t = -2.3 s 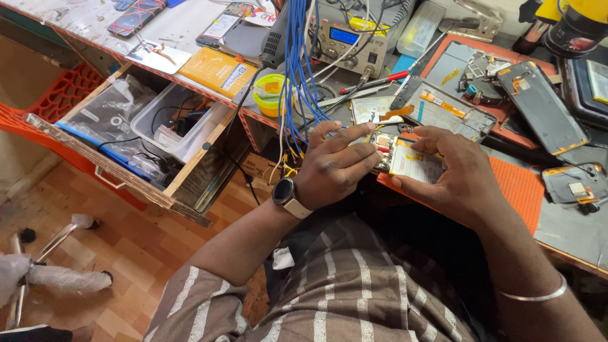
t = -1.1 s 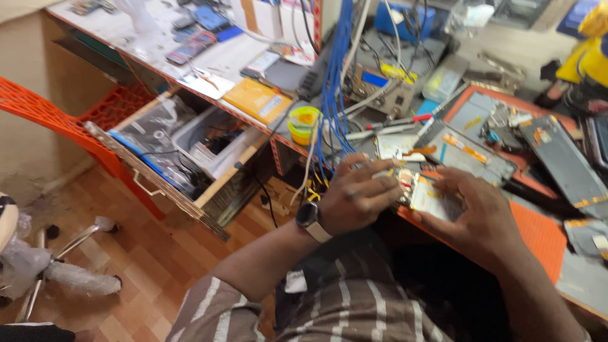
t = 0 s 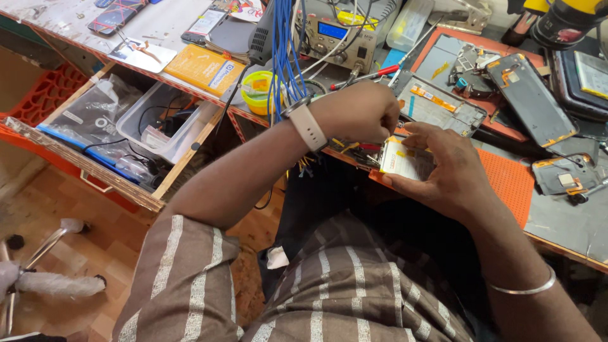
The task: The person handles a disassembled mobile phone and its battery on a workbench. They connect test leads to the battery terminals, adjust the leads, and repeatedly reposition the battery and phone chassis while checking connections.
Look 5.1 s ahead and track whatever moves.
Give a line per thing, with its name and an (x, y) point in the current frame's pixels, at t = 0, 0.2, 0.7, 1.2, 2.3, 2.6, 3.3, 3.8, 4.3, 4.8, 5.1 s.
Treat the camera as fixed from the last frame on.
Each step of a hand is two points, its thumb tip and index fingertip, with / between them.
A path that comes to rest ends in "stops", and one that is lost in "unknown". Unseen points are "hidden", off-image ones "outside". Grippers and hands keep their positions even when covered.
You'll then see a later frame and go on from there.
white phone battery with yellow edges: (409, 160) (409, 160) (406, 160) (411, 153) (409, 152) (409, 151) (418, 154) (416, 140) (427, 92) (427, 100) (425, 105)
opened phone chassis with orange flex cables: (391, 157) (390, 157) (388, 157) (392, 150) (389, 149) (388, 148) (398, 155) (411, 153) stops
red alligator clip test lead: (371, 147) (371, 147) (371, 147) (371, 147) (371, 147) (371, 147) (371, 147) (374, 123) (383, 96) (384, 108) (385, 110)
left hand: (386, 132)/(389, 129) (373, 135)/(382, 136) (385, 128)/(383, 125) (380, 133)/(385, 129) (378, 137)/(386, 129) (384, 125)/(384, 111) (345, 161)/(342, 147) (352, 143)/(345, 133) (384, 90)/(380, 76) (388, 108)/(381, 98) (383, 109)/(377, 103)
right hand: (386, 181)/(405, 129) (385, 181)/(404, 129) (392, 179)/(407, 126) (391, 172)/(412, 121) (390, 173)/(409, 122) (387, 171)/(411, 119) (400, 169)/(414, 135) (429, 138)/(422, 134) (431, 94)/(427, 75) (434, 90)/(436, 78) (432, 92)/(434, 82)

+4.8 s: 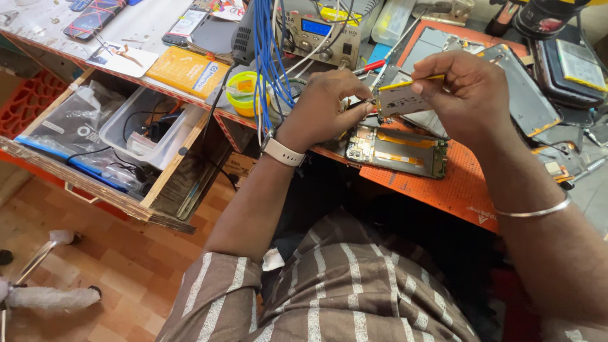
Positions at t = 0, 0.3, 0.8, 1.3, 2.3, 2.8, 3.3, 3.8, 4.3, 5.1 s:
white phone battery with yellow edges: (409, 97) (408, 101) (407, 109) (411, 100) (412, 98) (411, 97) (407, 96) (428, 67) (425, 69) (416, 74)
right hand: (416, 86)/(417, 74) (415, 88)/(416, 79) (405, 110)/(407, 81) (406, 102)/(409, 77) (406, 100)/(412, 77) (405, 101)/(411, 78) (407, 100)/(411, 91) (431, 82)/(438, 93) (431, 86)/(432, 100) (422, 87)/(418, 96)

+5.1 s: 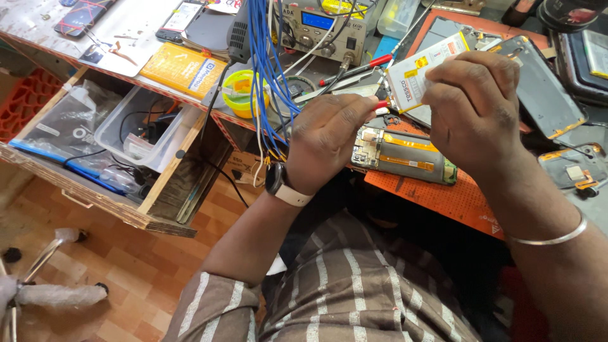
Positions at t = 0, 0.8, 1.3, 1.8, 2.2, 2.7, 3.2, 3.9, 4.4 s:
white phone battery with yellow edges: (427, 72) (422, 77) (426, 75) (423, 77) (424, 78) (417, 80) (415, 82) (410, 84) (409, 85)
black alligator clip test lead: hidden hidden (359, 128) (352, 117) (345, 106) (344, 77) (363, 100) stops
left hand: (370, 114)/(374, 98) (360, 117)/(376, 100) (353, 139)/(343, 109) (358, 124)/(359, 101) (368, 129)/(365, 95) (353, 86)/(345, 79) (361, 104)/(362, 96) (356, 108)/(357, 98) (356, 107)/(358, 99)
right hand: (433, 86)/(429, 98) (421, 88)/(426, 100) (430, 86)/(430, 96) (427, 86)/(429, 99) (427, 88)/(428, 98) (422, 93)/(421, 102) (414, 99)/(417, 105) (401, 106)/(411, 107) (399, 110)/(410, 109)

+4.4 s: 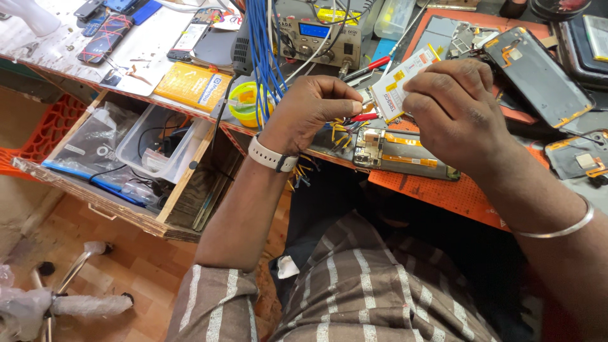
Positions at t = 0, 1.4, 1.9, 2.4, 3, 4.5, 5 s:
white phone battery with yellow edges: (406, 84) (414, 71) (415, 71) (415, 74) (416, 75) (415, 107) (417, 159)
red alligator clip test lead: (364, 117) (364, 117) (364, 117) (364, 117) (364, 117) (358, 127) (364, 165)
left hand: (358, 109)/(360, 101) (371, 132)/(339, 83) (383, 139)/(344, 84) (385, 143)/(344, 88) (384, 149)/(337, 84) (371, 173)/(326, 93) (376, 187)/(361, 137)
right hand: (399, 108)/(408, 106) (425, 83)/(417, 90) (424, 85)/(418, 92) (423, 88)/(419, 97) (423, 83)/(420, 98) (426, 119)/(422, 130) (416, 171)/(413, 178)

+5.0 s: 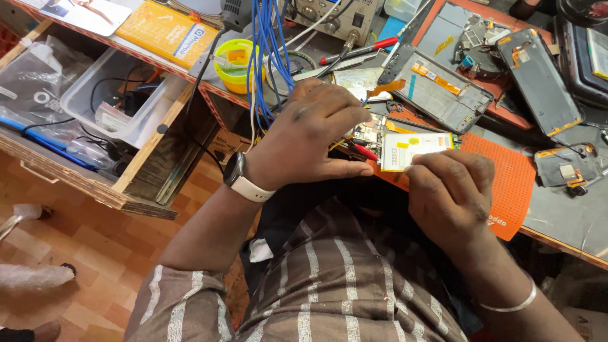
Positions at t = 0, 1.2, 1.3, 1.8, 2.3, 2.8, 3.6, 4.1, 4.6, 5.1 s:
white phone battery with yellow edges: (416, 152) (409, 150) (407, 149) (403, 140) (398, 149) (401, 155) (403, 155) (405, 155) stops
left hand: (371, 176)/(363, 122) (363, 174)/(379, 128) (362, 174)/(377, 128) (364, 155)/(378, 122) (363, 162)/(377, 127) (363, 166)/(379, 122) (362, 166)/(385, 125) (362, 167)/(381, 121) (363, 169)/(384, 126) (361, 168)/(386, 125)
right hand: (412, 164)/(410, 171) (407, 166)/(405, 167) (407, 166)/(406, 168) (400, 162)/(399, 145) (401, 177)/(398, 149) (399, 181)/(395, 152) (401, 183)/(398, 153) (402, 183)/(398, 151) (403, 183)/(399, 153) (409, 182)/(402, 149)

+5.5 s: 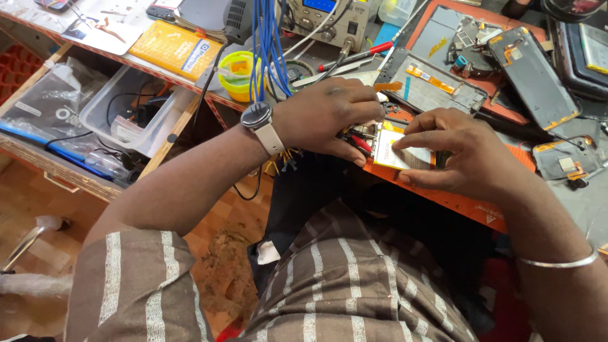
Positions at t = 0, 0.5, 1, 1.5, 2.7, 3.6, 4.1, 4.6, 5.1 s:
white phone battery with yellow edges: (403, 152) (402, 153) (402, 153) (397, 144) (399, 151) (396, 145) (413, 136) (423, 116) (435, 110)
opened phone chassis with orange flex cables: (396, 130) (396, 131) (396, 131) (391, 128) (389, 137) (385, 132) (400, 139) (413, 121) (422, 117)
red alligator clip test lead: (361, 143) (361, 143) (361, 143) (361, 143) (361, 143) (356, 139) (367, 124) (380, 103) (390, 97)
left hand: (360, 167)/(380, 118) (360, 168)/(379, 121) (360, 170)/(383, 126) (362, 164)/(382, 124) (362, 163)/(384, 108) (356, 160)/(375, 115) (370, 141)/(387, 107) (378, 124)/(363, 105) (386, 121)/(379, 103)
right hand: (404, 181)/(396, 149) (403, 183)/(395, 149) (399, 182)/(394, 150) (398, 174)/(398, 146) (390, 184)/(383, 119) (398, 175)/(408, 125) (418, 165)/(417, 125) (425, 140)/(425, 118) (428, 136)/(433, 111)

